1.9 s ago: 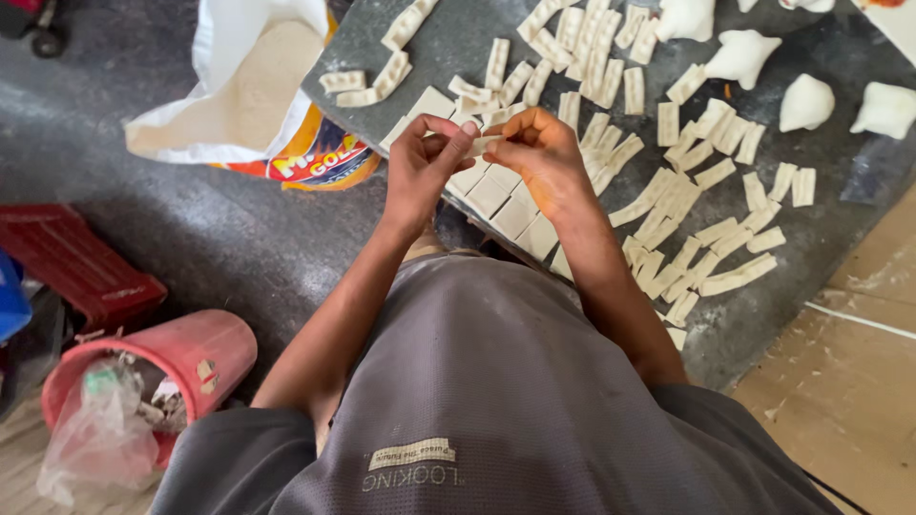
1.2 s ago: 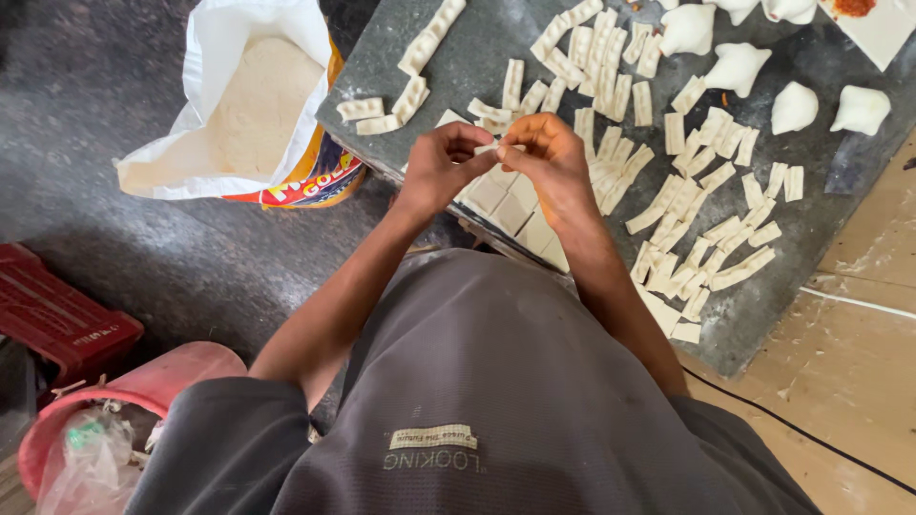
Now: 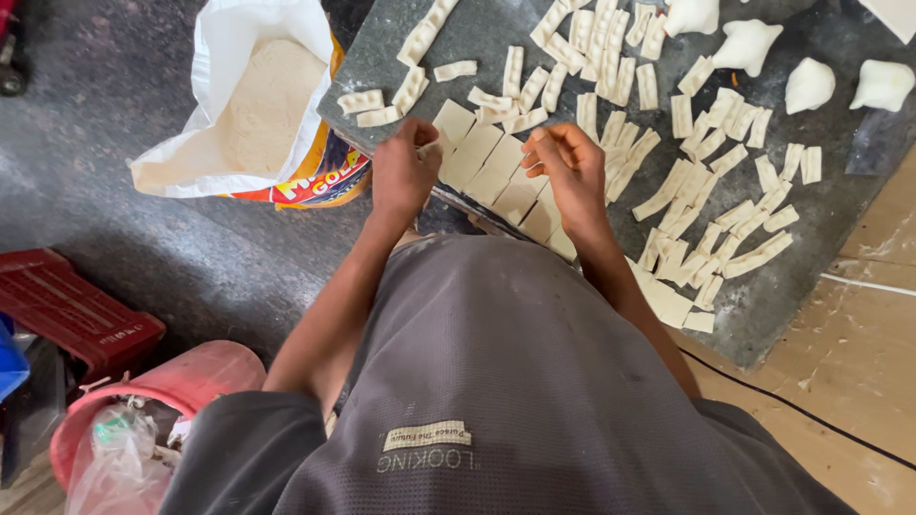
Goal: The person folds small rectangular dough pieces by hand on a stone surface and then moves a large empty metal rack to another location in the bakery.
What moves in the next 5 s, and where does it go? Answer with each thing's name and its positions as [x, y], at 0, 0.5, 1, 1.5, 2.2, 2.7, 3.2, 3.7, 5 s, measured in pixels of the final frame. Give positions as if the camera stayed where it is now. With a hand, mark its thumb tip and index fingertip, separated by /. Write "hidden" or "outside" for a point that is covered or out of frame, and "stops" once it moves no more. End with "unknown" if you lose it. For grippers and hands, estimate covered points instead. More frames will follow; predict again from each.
small dough piece: [429, 147] [507, 135] [507, 137] [508, 141] [396, 134] [389, 132] [386, 125] [375, 133] [375, 133]
small dough piece: [454, 122] [454, 122] [454, 122] [454, 122] [454, 122] [445, 121] [436, 126] [450, 103] [430, 122]
left hand: [439, 153]/[431, 140] [510, 147]/[501, 114] [496, 139]/[502, 127] [493, 143]/[494, 142] [387, 140]/[366, 119] [382, 142]/[358, 121] [374, 124]/[354, 104] [448, 103]/[445, 101] [435, 114]/[421, 90]
right hand: [540, 134]/[532, 143] [522, 145]/[516, 133] [532, 135]/[528, 123] [516, 139]/[523, 123] [525, 109]/[528, 98] [445, 119]/[444, 88] [447, 118]/[450, 109] [467, 107]/[462, 83] [480, 150]/[466, 129]

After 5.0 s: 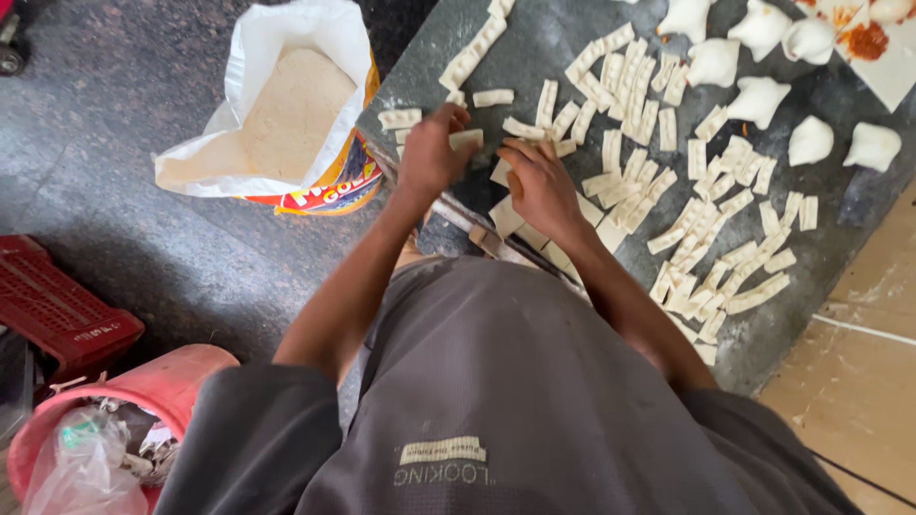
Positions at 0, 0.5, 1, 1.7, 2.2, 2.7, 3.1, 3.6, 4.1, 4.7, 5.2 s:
small dough piece: [502, 172] [502, 166] [490, 142] [515, 154] [469, 161] [457, 153] stops
small dough piece: hidden hidden hidden hidden hidden hidden hidden hidden [570, 219] [570, 212] [658, 197]
left hand: [473, 133]/[463, 110] [440, 152]/[436, 146] [478, 161]/[467, 138] [501, 158]/[508, 151] [477, 167]/[463, 144] [500, 165]/[500, 141] [587, 205]/[579, 197] [566, 215]/[571, 190] [524, 216]/[538, 182] [525, 207]/[527, 190] [544, 203]/[540, 188]
right hand: [513, 173]/[502, 151] [512, 156]/[512, 146] [515, 135]/[511, 130] [532, 150]/[525, 144] [520, 192]/[530, 172] [530, 214]/[538, 208] [614, 221]/[619, 221] [605, 233]/[610, 229] [563, 221]/[587, 197] [579, 211]/[589, 211] [670, 193]/[686, 193]

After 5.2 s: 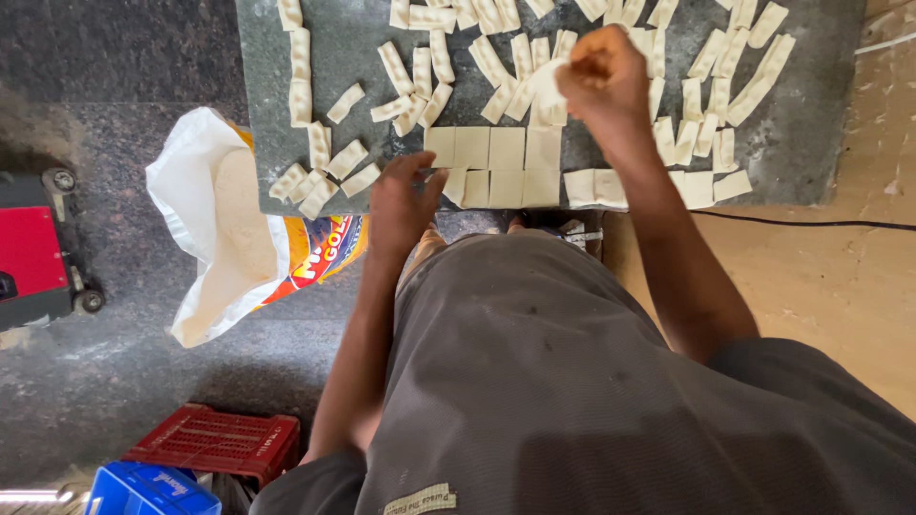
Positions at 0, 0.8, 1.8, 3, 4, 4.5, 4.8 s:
small dough piece: [548, 86] [412, 162] [366, 193] [351, 198] stops
small dough piece: [439, 145] [439, 145] [439, 145] [420, 151] [414, 178] [376, 164] [377, 161]
left hand: [444, 172]/[434, 160] [434, 161]/[435, 140] [400, 177]/[376, 164] [386, 167]/[369, 160] [418, 175]/[426, 161] [409, 157]/[388, 139] [390, 152]/[380, 138]
right hand: [557, 73]/[572, 61] [455, 153]/[446, 142] [452, 188]/[457, 168] [433, 138]/[433, 130] [444, 138]/[438, 146] [478, 69]/[478, 77] [460, 102]/[459, 94]

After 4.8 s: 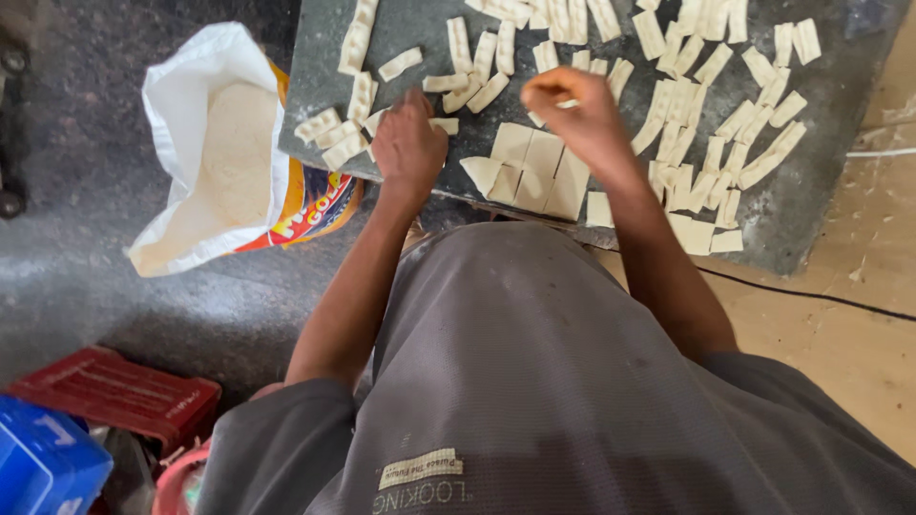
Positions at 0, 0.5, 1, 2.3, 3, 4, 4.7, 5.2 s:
small dough piece: [444, 126] [473, 116] stops
small dough piece: [511, 143] [505, 144] [499, 116] [421, 135] [434, 122] stops
small dough piece: [544, 152] [544, 152] [544, 152] hidden [521, 134] [446, 152] [457, 151] [476, 160]
left hand: [431, 128]/[425, 111] [435, 123]/[434, 121] [492, 128]/[484, 102] [430, 144]/[410, 121] [500, 160]/[482, 124] [444, 152]/[454, 141] [461, 164]/[455, 147] [464, 178]/[470, 157]
right hand: [524, 95]/[523, 88] [515, 136]/[513, 126] [525, 105]/[522, 96] [485, 160]/[497, 139] [528, 130]/[530, 129] [486, 169]/[490, 164] [474, 154]/[474, 147] [495, 147]/[486, 143]

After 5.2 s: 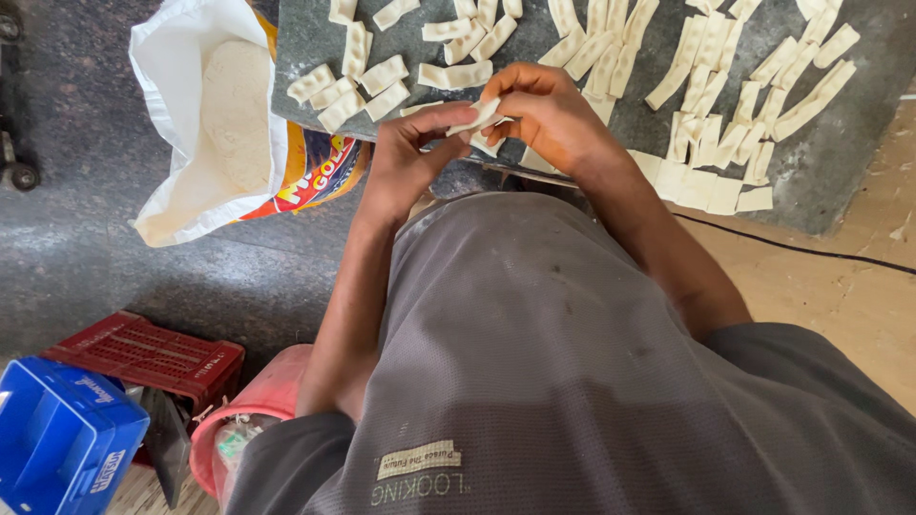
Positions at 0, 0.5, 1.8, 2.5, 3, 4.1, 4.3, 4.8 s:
small dough piece: [478, 117] [478, 130] [410, 58] stops
small dough piece: [487, 143] hidden [474, 108] [490, 95] [483, 113] [464, 119] stops
left hand: [466, 138]/[472, 114] [467, 139]/[443, 101] [467, 130]/[457, 109] [477, 104]/[480, 88] [471, 114]/[457, 79] [517, 132]/[507, 108] [549, 159]/[523, 149] [537, 148]/[532, 146]
right hand: [499, 103]/[490, 98] [478, 140]/[485, 114] [481, 119]/[485, 90] [498, 90]/[487, 76] [486, 117]/[490, 84] [599, 103]/[596, 92] [648, 103]/[644, 101] [658, 125]/[650, 123]

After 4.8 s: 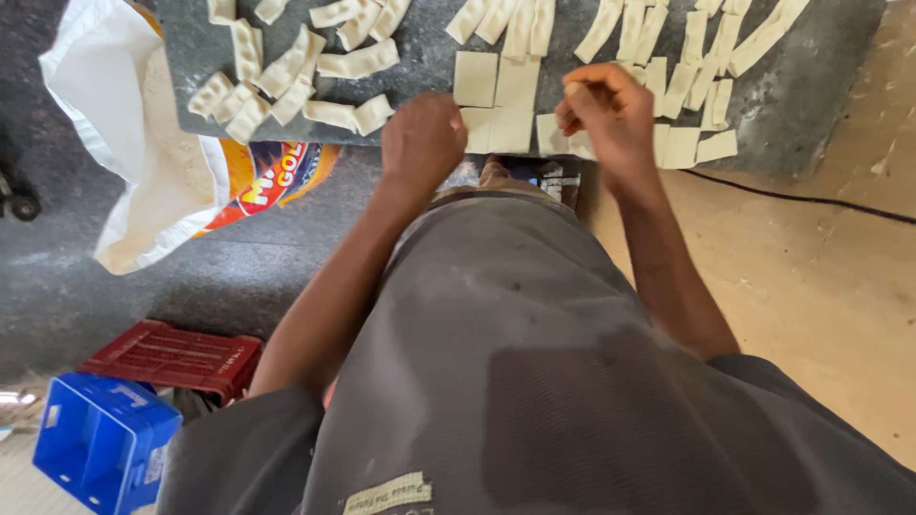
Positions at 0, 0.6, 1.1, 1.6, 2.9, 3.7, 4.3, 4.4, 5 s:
small dough piece: [477, 129] [429, 115] [353, 146] [386, 166] [518, 84] [407, 106] [376, 109] [381, 112] [421, 117]
left hand: [457, 124]/[452, 122] [429, 124]/[412, 103] [355, 153]/[347, 104] [384, 169]/[391, 133] [401, 120]/[388, 89] [401, 91]/[430, 108] [395, 108]/[397, 97] [389, 109]/[394, 94] [410, 114]/[423, 96]
right hand: [572, 86]/[566, 83] [475, 101]/[477, 85] [412, 122]/[421, 99] [482, 173]/[497, 133] [507, 81]/[508, 58] [417, 113]/[411, 104] [410, 121]/[412, 101] [417, 112]/[420, 99] [424, 112]/[426, 97]

